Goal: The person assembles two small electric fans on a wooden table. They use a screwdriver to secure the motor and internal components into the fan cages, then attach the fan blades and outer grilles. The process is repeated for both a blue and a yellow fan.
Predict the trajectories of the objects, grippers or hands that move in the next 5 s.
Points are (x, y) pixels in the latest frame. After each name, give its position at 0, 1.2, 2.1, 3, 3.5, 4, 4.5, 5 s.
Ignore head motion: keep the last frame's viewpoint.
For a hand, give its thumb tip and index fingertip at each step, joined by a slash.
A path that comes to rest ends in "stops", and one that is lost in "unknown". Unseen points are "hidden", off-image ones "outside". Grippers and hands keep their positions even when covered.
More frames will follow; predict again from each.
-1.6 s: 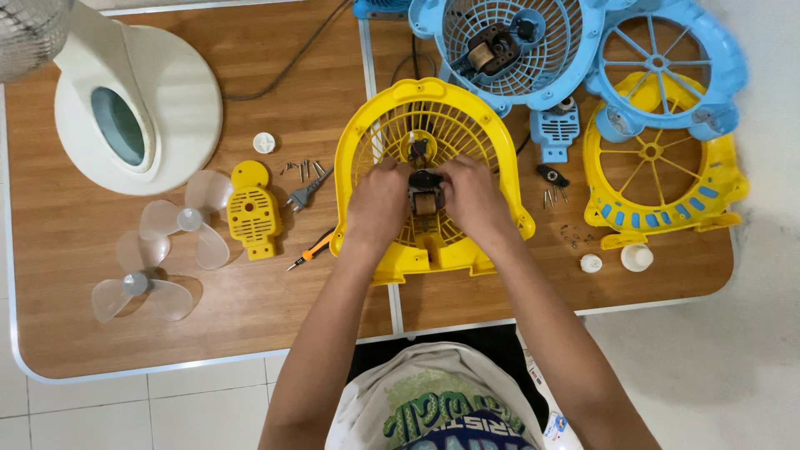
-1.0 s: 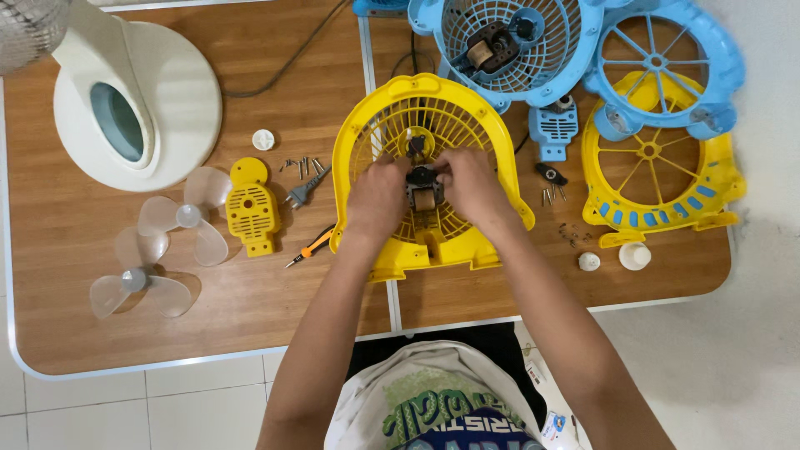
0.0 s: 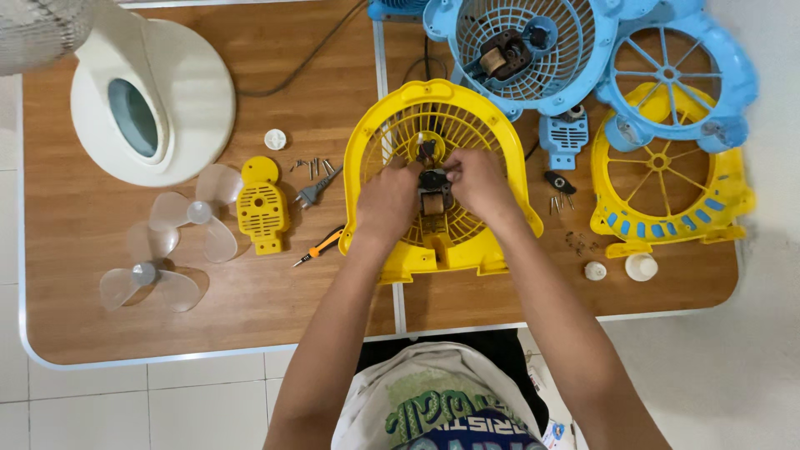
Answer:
left hand: (408, 192)/(417, 171) (407, 191)/(414, 174) (411, 188)/(415, 182) (433, 201)/(417, 175) (430, 201)/(413, 178) (434, 202)/(416, 178) (431, 193)/(417, 175) (431, 195)/(416, 175)
right hand: (456, 173)/(446, 165) (448, 187)/(446, 178) (440, 184)/(438, 179) (450, 185)/(430, 169) (444, 181)/(432, 173) stops

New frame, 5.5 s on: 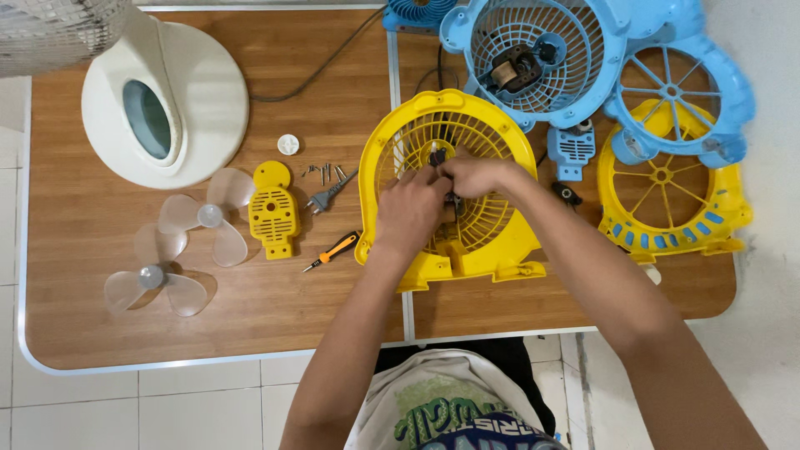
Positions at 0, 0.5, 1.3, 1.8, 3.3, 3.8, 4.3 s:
left hand: (447, 211)/(443, 191) (443, 208)/(442, 191) (449, 204)/(444, 193) (443, 204)/(444, 201) (451, 200)/(449, 195) (421, 186)/(418, 172) (330, 190)/(324, 186)
right hand: (452, 188)/(438, 185) (451, 188)/(435, 183) (459, 201)/(441, 186) (458, 200)/(444, 188) (454, 205)/(444, 199) (462, 202)/(445, 182) (414, 167)/(412, 163)

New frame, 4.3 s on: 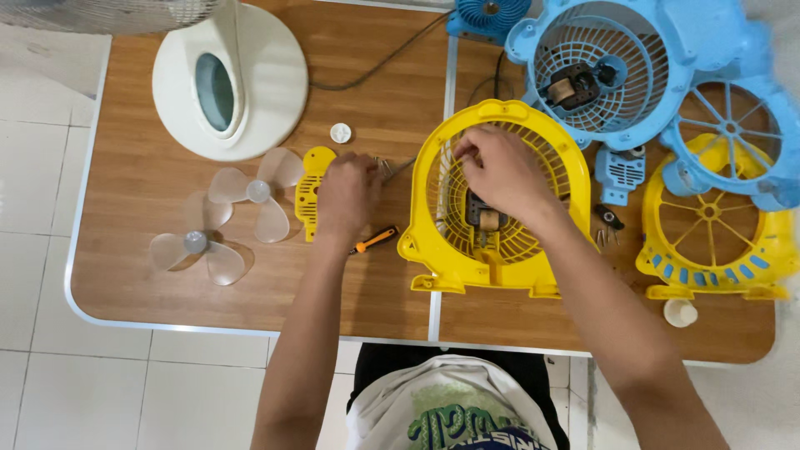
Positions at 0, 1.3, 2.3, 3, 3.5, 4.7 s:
left hand: (377, 175)/(371, 171) (390, 169)/(383, 167) (467, 197)/(469, 197) stops
right hand: (464, 159)/(462, 155) (451, 135)/(445, 129) (499, 200)/(492, 198) (495, 207)/(487, 194) stops

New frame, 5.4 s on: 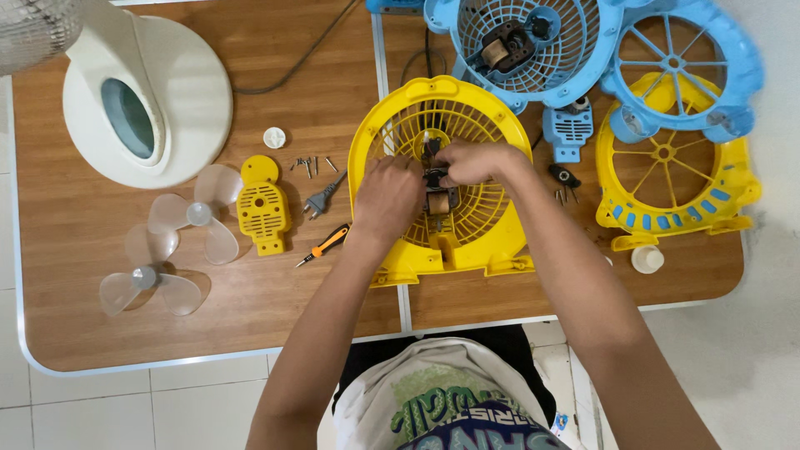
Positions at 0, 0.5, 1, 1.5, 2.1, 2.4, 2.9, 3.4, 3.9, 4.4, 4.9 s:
orange and black screwdriver: (324, 246) (324, 246) (324, 246) (324, 246) (325, 244) (290, 217) (413, 174) (429, 165) (429, 167) (434, 170) (436, 170)
left hand: (417, 182)/(414, 178) (411, 182)/(415, 176) (413, 184)/(419, 175) (339, 179)/(338, 162) (328, 236)/(338, 218) (319, 207)/(299, 184) (422, 168)/(429, 137) (427, 167)/(435, 141) (424, 170)/(435, 139) (418, 173)/(437, 147) (419, 173)/(438, 148)
right hand: (445, 185)/(439, 176) (445, 184)/(435, 171) (444, 185)/(436, 173) (434, 157)/(428, 144) (392, 181)/(380, 175) (469, 169)/(453, 142) (433, 172)/(429, 150) (427, 169)/(426, 164) (429, 171)/(424, 161) (429, 175)/(426, 165) (428, 175)/(431, 174)

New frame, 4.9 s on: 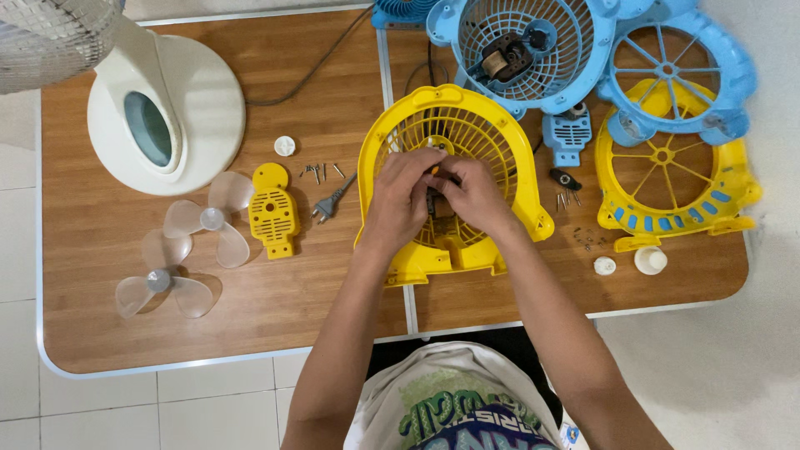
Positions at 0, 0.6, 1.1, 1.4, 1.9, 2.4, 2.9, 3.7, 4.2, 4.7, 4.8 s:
left hand: (421, 177)/(438, 153) (421, 180)/(440, 155) (445, 178)/(431, 159) (431, 170)/(442, 153) (438, 172)/(428, 156) (446, 174)/(433, 150) (434, 170)/(438, 150) (440, 168)/(423, 148) (434, 166)/(435, 150) (432, 164)/(442, 145) (441, 170)/(437, 147)
right hand: (430, 180)/(433, 179) (431, 181)/(431, 178) (434, 183)/(433, 165) (432, 183)/(424, 167) (429, 183)/(435, 169) (434, 183)/(434, 167) (429, 177)/(426, 158) (430, 178)/(432, 163) (429, 178)/(425, 161) stops

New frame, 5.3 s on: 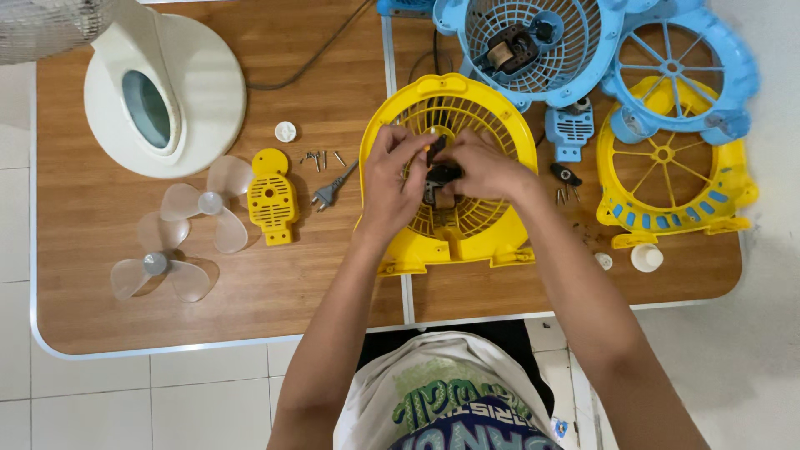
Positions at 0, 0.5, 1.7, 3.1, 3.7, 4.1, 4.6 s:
orange and black screwdriver: (428, 150) (423, 152) hidden (430, 153) (429, 158) (429, 162) (414, 159)
left hand: (423, 154)/(432, 135) (430, 161)/(428, 138) (429, 174)/(438, 155) (429, 165)/(434, 140) (442, 168)/(442, 144) (421, 159)/(438, 138) (426, 156)/(430, 135)

